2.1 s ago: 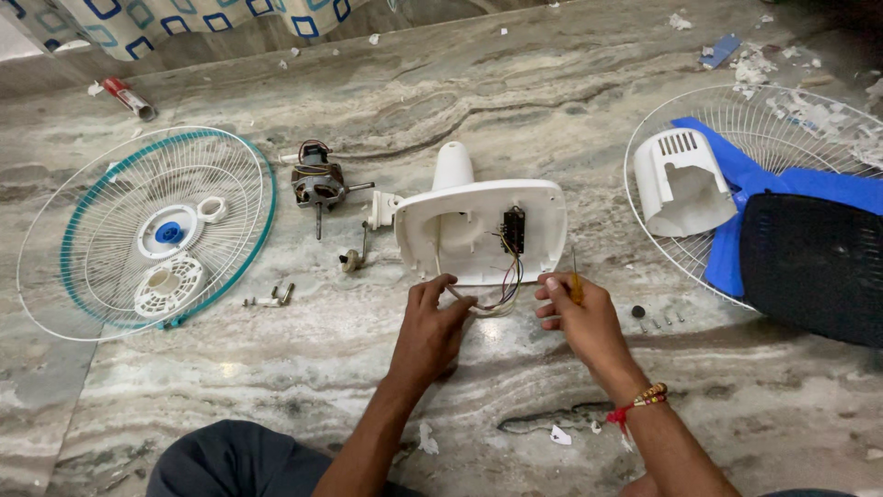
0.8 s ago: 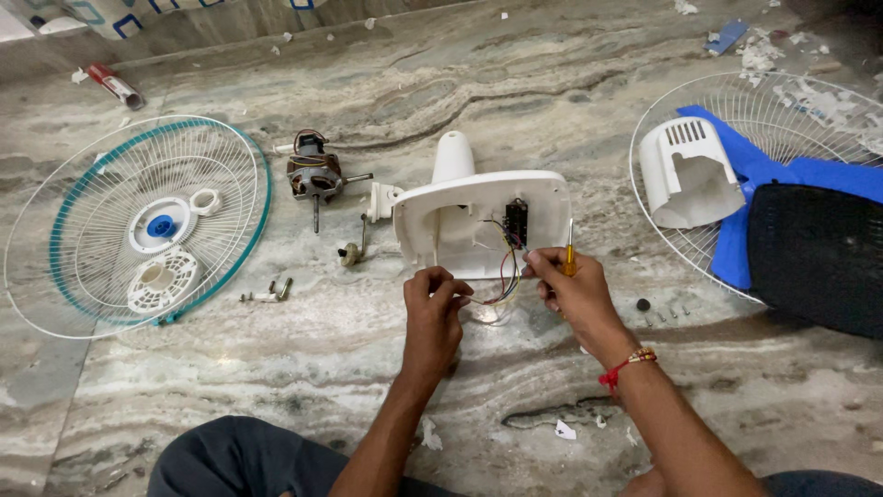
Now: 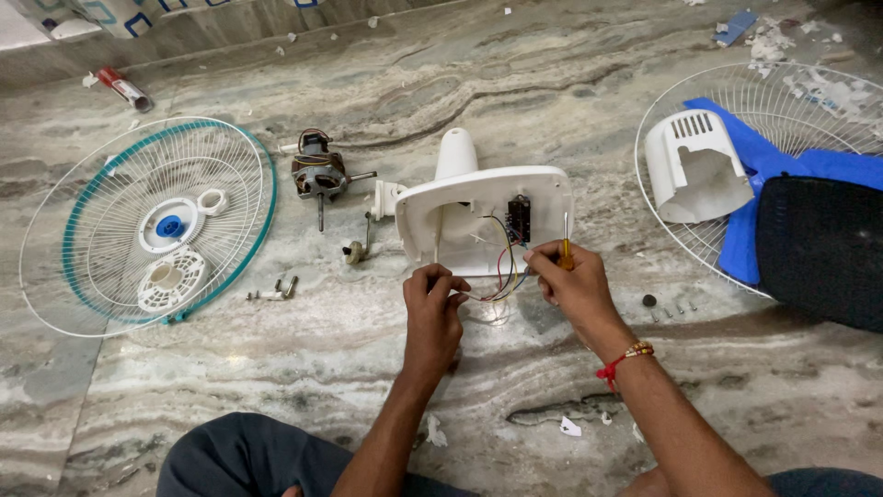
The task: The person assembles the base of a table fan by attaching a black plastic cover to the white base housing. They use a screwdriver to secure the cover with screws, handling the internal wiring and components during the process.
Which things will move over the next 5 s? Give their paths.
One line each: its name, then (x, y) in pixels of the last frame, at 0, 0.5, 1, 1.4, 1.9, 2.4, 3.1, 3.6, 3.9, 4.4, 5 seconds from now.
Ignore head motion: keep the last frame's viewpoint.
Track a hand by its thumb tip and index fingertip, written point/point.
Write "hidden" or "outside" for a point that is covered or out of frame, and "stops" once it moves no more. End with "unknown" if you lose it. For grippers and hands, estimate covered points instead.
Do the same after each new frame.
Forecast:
yellow-handled screwdriver: (566, 247) (573, 247) (574, 248) (623, 241) (609, 245) (588, 250) (582, 243) (586, 237) (575, 245) (577, 245) hidden
white cable with coloured wires: (477, 297) (476, 294) (474, 293) (457, 273) stops
left hand: (457, 302)/(466, 289) (462, 297)/(465, 286) (462, 296)/(464, 285) (447, 282)/(443, 251) (448, 282)/(426, 257) (435, 268)/(428, 248) (427, 271)/(376, 235) (446, 281)/(415, 253) (440, 280)/(414, 254) (454, 291)/(437, 272) (403, 274)/(419, 259)
right hand: (529, 258)/(531, 264) (538, 254)/(534, 259) (542, 250)/(536, 261) (588, 239)/(582, 233) (580, 241)/(579, 235) (561, 249)/(566, 229) (556, 257)/(559, 235) (537, 248)/(567, 187) (543, 253)/(569, 206) (564, 241)/(573, 202) (548, 267)/(544, 232)

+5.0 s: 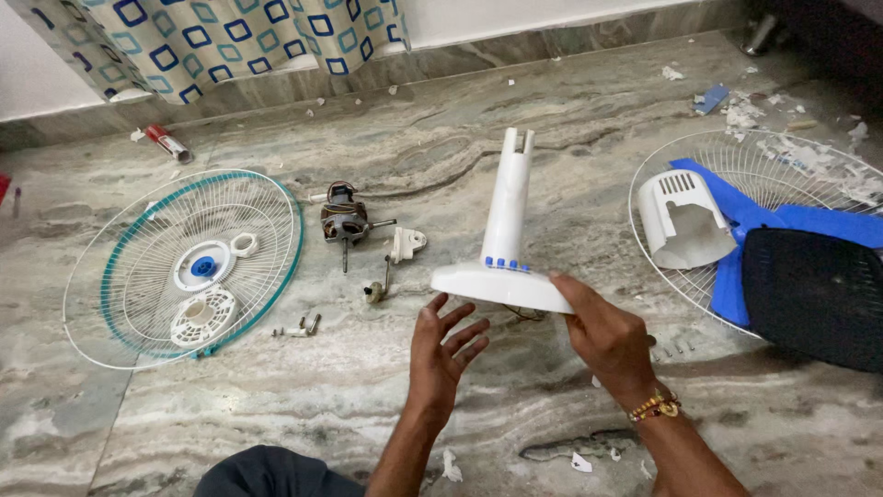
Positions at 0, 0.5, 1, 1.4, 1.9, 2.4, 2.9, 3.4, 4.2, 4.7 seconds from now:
white fan base housing: (504, 269) (498, 274) (499, 276) (498, 279) (503, 286) (511, 286) (504, 292) (496, 290) (498, 277) (498, 277)
yellow-handled screwdriver: hidden hidden hidden (580, 346) (632, 347) (623, 340) (642, 320) (674, 311) (729, 271) (688, 304)
left hand: (429, 309)/(441, 297) (439, 322)/(435, 308) (451, 340)/(446, 325) (447, 344)/(437, 324) (495, 310)/(464, 265) (530, 202)/(486, 156) (526, 213)/(503, 158) (516, 217)/(500, 168) (450, 297)/(422, 245) (359, 314)/(342, 285)
right hand: (561, 305)/(557, 273) (571, 332)/(545, 296) (601, 357)/(535, 299) (588, 366)/(575, 328) (621, 286)/(590, 292) (614, 292)/(593, 295) (638, 271)/(616, 273) (682, 261)/(661, 259) (719, 272)/(719, 254) (693, 329)/(690, 300)

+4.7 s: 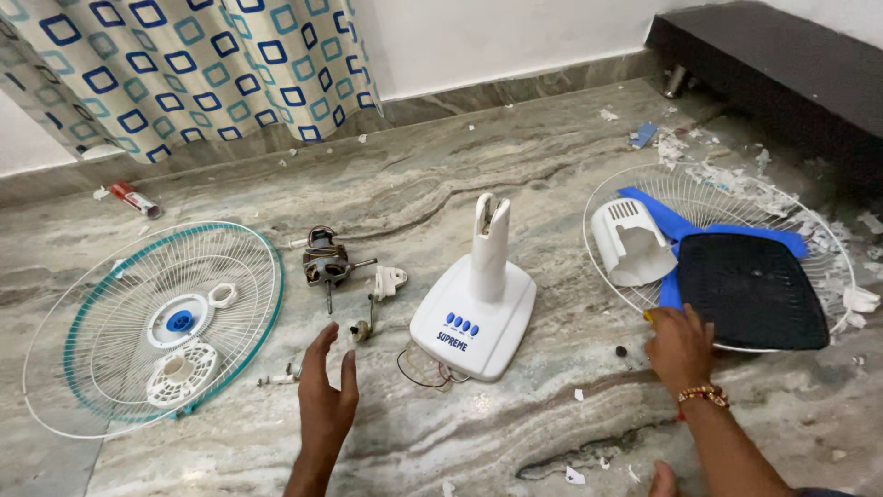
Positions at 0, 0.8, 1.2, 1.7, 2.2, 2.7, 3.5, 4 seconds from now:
yellow-handled screwdriver: (648, 316) (658, 285) (643, 282) (647, 281) (664, 313) (696, 279) (708, 283) (683, 314)
black plastic base cover: (749, 291) (717, 279) (728, 280) (733, 282) (729, 285) (755, 262) (767, 267) (743, 283)
left hand: (350, 355)/(331, 327) (358, 349)/(343, 326) stops
right hand: (656, 338)/(649, 312) (653, 297)/(650, 269) (641, 288)/(656, 261) (648, 289)/(658, 270) (672, 327)/(665, 314) (694, 297)/(713, 289) (707, 304)/(721, 309) (684, 331)/(693, 327)

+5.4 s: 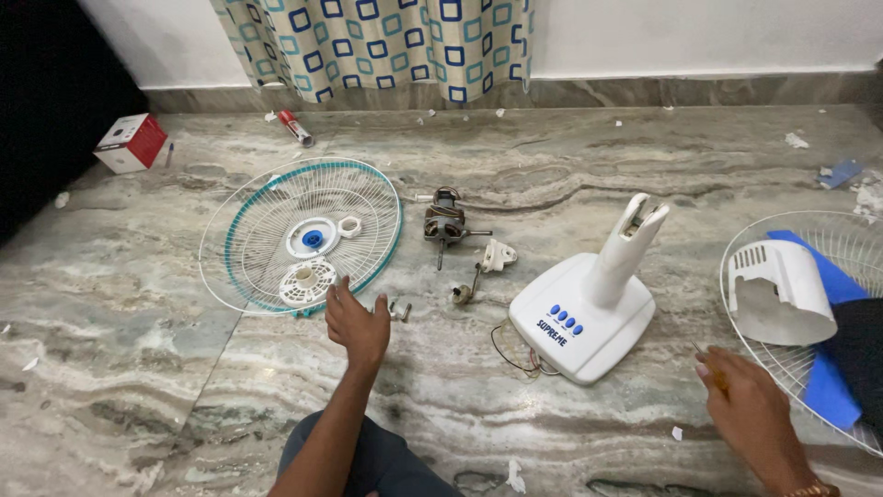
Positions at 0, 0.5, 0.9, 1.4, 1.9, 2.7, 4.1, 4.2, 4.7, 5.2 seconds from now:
white fan base housing: (586, 306) (586, 306) (586, 306) (586, 306) (586, 306) (596, 310) (625, 299) (625, 298) (654, 283) (656, 285)
yellow-handled screwdriver: (717, 376) (728, 365) (705, 376) (683, 368) (710, 353) (686, 357) (677, 367) (682, 363) (721, 340) (740, 338)
left hand: (383, 298)/(344, 276) (440, 325)/(439, 313) (471, 350)/(473, 346) (484, 346)/(487, 332) (590, 325)/(567, 274) (584, 404)/(585, 296) (634, 360)/(593, 297) (644, 353)/(602, 291) (642, 266)/(610, 219) (562, 338)/(551, 313)
right hand: (703, 371)/(705, 353) (708, 358)/(707, 359) (684, 367)/(674, 372) (667, 365)/(660, 389) (683, 351)/(694, 371) (670, 349)/(675, 361) (671, 370)/(673, 317) (673, 361)/(678, 320) (708, 335)/(719, 315) (720, 329)/(713, 344)

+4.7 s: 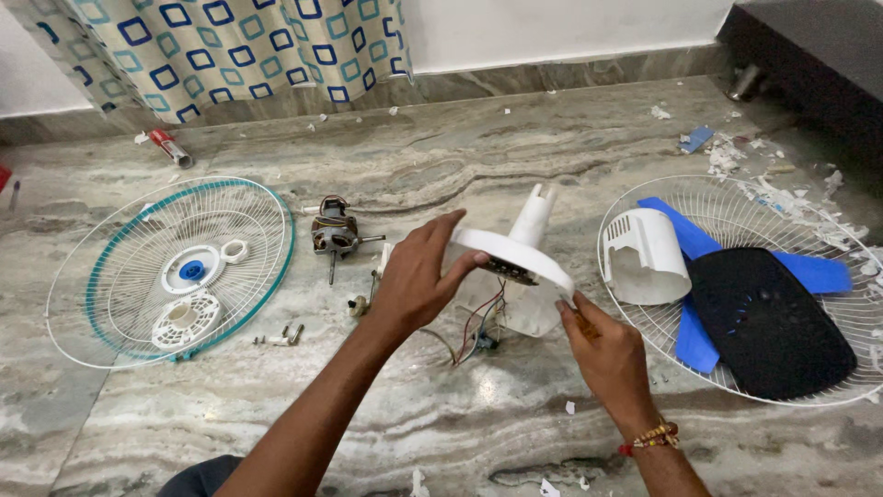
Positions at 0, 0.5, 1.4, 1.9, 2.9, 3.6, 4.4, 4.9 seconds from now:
white fan base housing: (510, 269) (524, 269) (508, 275) (510, 288) (493, 300) stops
yellow-handled screwdriver: (575, 315) (596, 309) (589, 319) (585, 329) (484, 405) (477, 411) (500, 387) (520, 372)
white cable with coloured wires: (451, 353) (451, 353) (451, 353) (451, 353) (464, 399) (466, 390) (488, 365) (506, 341)
left hand: (484, 256)/(458, 212) (432, 337)/(427, 312) (449, 326)/(424, 293) (443, 322)/(437, 304) (431, 327)/(421, 300) (420, 322)/(419, 301) stops
right hand: (563, 312)/(573, 291) (577, 303)/(577, 318) (563, 318)/(558, 336) (565, 320)/(559, 351) (486, 411)/(485, 389) (485, 416)/(490, 392) (502, 387)/(511, 386) (522, 364)/(536, 378)

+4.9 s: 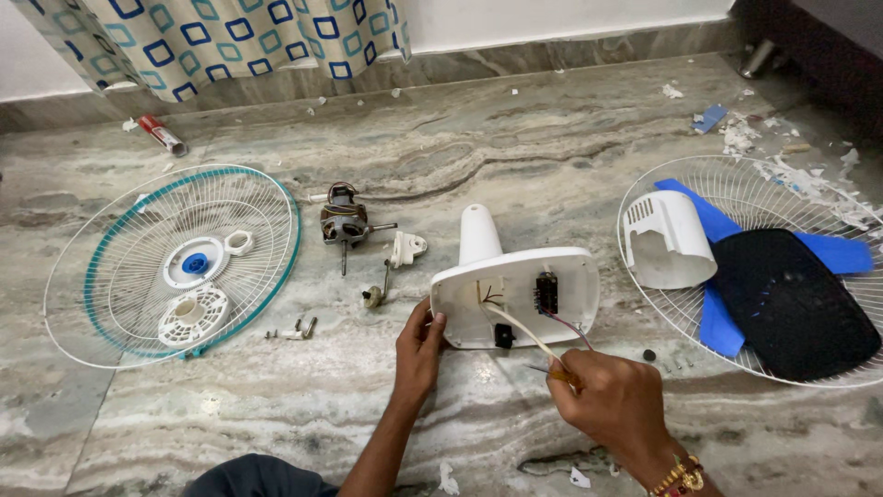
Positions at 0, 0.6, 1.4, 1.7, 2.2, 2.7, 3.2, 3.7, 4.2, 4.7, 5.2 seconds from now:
yellow-handled screwdriver: (556, 374) (550, 389) (548, 349) (532, 360) (522, 371) (615, 308) (633, 345) (592, 325) (588, 326) (576, 337) (570, 339)
white cable with coloured wires: (535, 340) (523, 352) (526, 313) (510, 327) (498, 325) (494, 353) (494, 353) (494, 352) (484, 334) (480, 314) (486, 312)
left hand: (439, 316)/(438, 296) (441, 315)/(437, 296) (441, 315)/(438, 296) (441, 316)/(436, 296) (444, 318)/(441, 295) (451, 331)/(443, 307) (477, 364)/(468, 355) (515, 360)/(511, 369) (496, 336)/(501, 346) (483, 316)/(490, 324) (509, 342)/(483, 316)
right hand: (558, 365)/(573, 379) (553, 387)/(553, 387) (539, 348)/(542, 338) (514, 361)/(521, 328) (503, 375)/(493, 333) (587, 307)/(578, 292) (631, 359)/(638, 353) (589, 333)/(584, 315) (585, 334)/(583, 319) (582, 344)/(576, 318) (596, 354)/(572, 322)

